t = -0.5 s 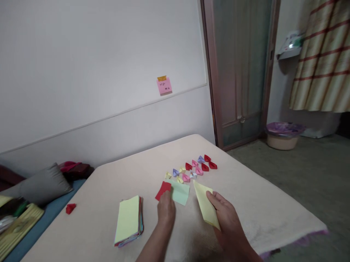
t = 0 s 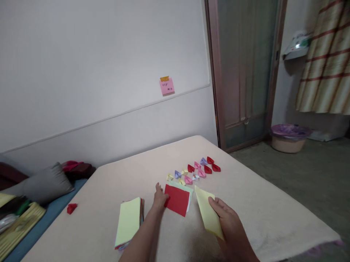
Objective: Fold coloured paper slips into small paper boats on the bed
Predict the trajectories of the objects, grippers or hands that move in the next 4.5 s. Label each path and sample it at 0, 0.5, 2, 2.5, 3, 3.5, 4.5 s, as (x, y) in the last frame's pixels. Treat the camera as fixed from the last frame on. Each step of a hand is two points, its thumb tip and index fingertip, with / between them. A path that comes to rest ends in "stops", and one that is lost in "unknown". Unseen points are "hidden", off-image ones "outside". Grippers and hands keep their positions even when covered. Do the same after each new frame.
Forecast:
yellow paper slip: (208, 211) (207, 211) (174, 247) outside outside outside outside
mint green paper sheet: (183, 187) hidden (116, 230) stops
right hand: (210, 198)/(211, 204) (206, 199)/(207, 200) (179, 225)/(182, 233) (172, 238)/(174, 244) (167, 245)/(171, 255) (172, 237)/(176, 248) (172, 233)/(176, 244)

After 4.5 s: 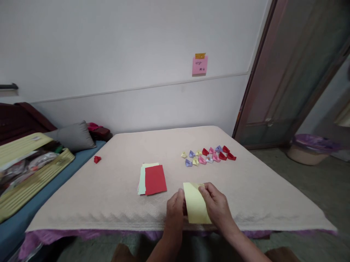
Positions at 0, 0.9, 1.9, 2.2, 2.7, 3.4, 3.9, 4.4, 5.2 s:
yellow paper slip: (196, 204) (199, 203) (185, 190) (181, 188) (187, 191) (197, 196) (192, 189) (191, 191) (194, 194)
left hand: (186, 192)/(190, 204) (195, 200)/(196, 206) (183, 191)/(187, 187) (181, 192)/(184, 190) (179, 191)/(181, 194) (191, 199)/(184, 189) (189, 198)/(188, 201) (187, 195)/(175, 187) (193, 202)/(183, 187)
right hand: (201, 187)/(202, 195) (204, 183)/(205, 193) (204, 199)/(197, 187) (197, 206)/(187, 197) (198, 203)/(188, 196) (203, 196)/(200, 194) (199, 195)/(200, 198) (198, 194)/(203, 187) (199, 205)/(199, 195)

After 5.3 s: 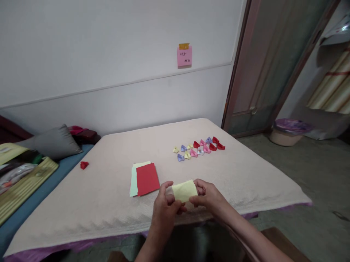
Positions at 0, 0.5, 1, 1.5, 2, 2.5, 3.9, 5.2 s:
yellow paper slip: (184, 191) (183, 188) (176, 187) (176, 186) (183, 186) (180, 186) stops
left hand: (182, 199)/(173, 184) (178, 194)/(170, 184) (173, 193)/(177, 191) (171, 191)/(172, 190) (176, 200)/(177, 199) (175, 198)/(177, 191) (181, 199)/(179, 192) (181, 197)/(176, 191)
right hand: (192, 200)/(191, 191) (193, 194)/(193, 188) (192, 193)/(190, 174) (189, 205)/(182, 188) (189, 202)/(182, 198) (187, 202)/(182, 199) (185, 190)/(194, 196) (185, 189)/(193, 188)

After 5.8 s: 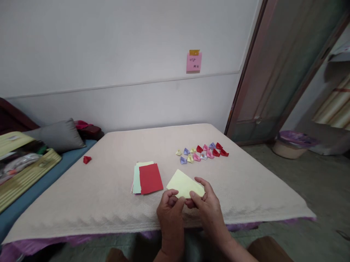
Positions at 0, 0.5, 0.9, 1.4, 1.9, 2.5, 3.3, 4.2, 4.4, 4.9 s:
yellow paper slip: (185, 185) (181, 181) (176, 182) (181, 188) (189, 193) (185, 186) stops
left hand: (183, 196)/(177, 193) (176, 191)/(164, 184) (172, 189)/(174, 196) (175, 193)/(177, 189) (173, 196)/(179, 190) (177, 196)/(181, 194) (188, 203)/(187, 193) (186, 200)/(185, 194) (186, 200)/(185, 194) (187, 200)/(187, 197)
right hand: (191, 190)/(195, 179) (194, 189)/(198, 177) (187, 193)/(193, 180) (193, 200)/(195, 178) (193, 208)/(188, 202) (189, 200)/(189, 202) (193, 192)/(200, 199) stops

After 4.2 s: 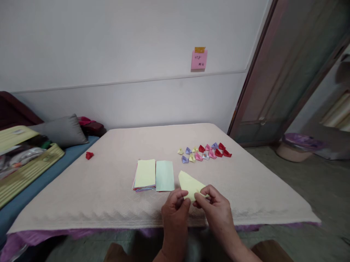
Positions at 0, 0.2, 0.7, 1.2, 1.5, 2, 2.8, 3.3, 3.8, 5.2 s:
yellow paper slip: (191, 186) (190, 185) (190, 185) (187, 186) (190, 187) (187, 186) (197, 194) (189, 187) (187, 195) (176, 189)
left hand: (189, 199)/(188, 193) (188, 199)/(187, 193) (189, 199)/(190, 196) (189, 199)/(190, 200) (190, 200)/(190, 200) (187, 200)/(185, 199) (198, 204)/(183, 191) (190, 196)/(175, 185) (190, 201)/(192, 197) (177, 191)/(179, 191)
right hand: (195, 192)/(203, 199) (194, 191)/(203, 198) (194, 190)/(202, 199) (190, 196)/(198, 194) (194, 193)/(202, 188) (201, 185)/(203, 176) (203, 183)/(208, 179) (191, 193)/(192, 187) (193, 196)/(192, 197) (182, 193)/(181, 184)

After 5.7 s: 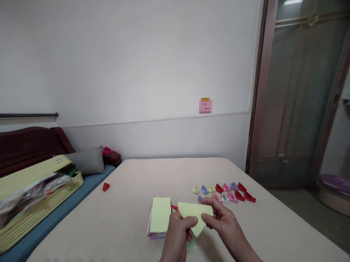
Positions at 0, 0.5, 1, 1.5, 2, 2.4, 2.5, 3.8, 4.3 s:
yellow paper slip: (195, 215) (199, 225) (205, 232) (206, 234) (208, 235) (206, 238) (206, 238) (207, 227) (203, 224)
left hand: (198, 217)/(200, 220) (201, 225)/(202, 234) (203, 229)/(201, 232) (202, 234)/(197, 221) (202, 230)/(200, 229) (203, 230)/(200, 232) (203, 231)/(200, 232) (199, 227)/(196, 229) (197, 225)/(190, 233)
right hand: (202, 213)/(200, 204) (208, 226)/(209, 220) (212, 228)/(216, 229) (212, 230)/(212, 228) (214, 230)/(212, 228) (211, 232)/(210, 231) (211, 232)/(210, 231) (220, 229)/(216, 234) (220, 235)/(220, 227)

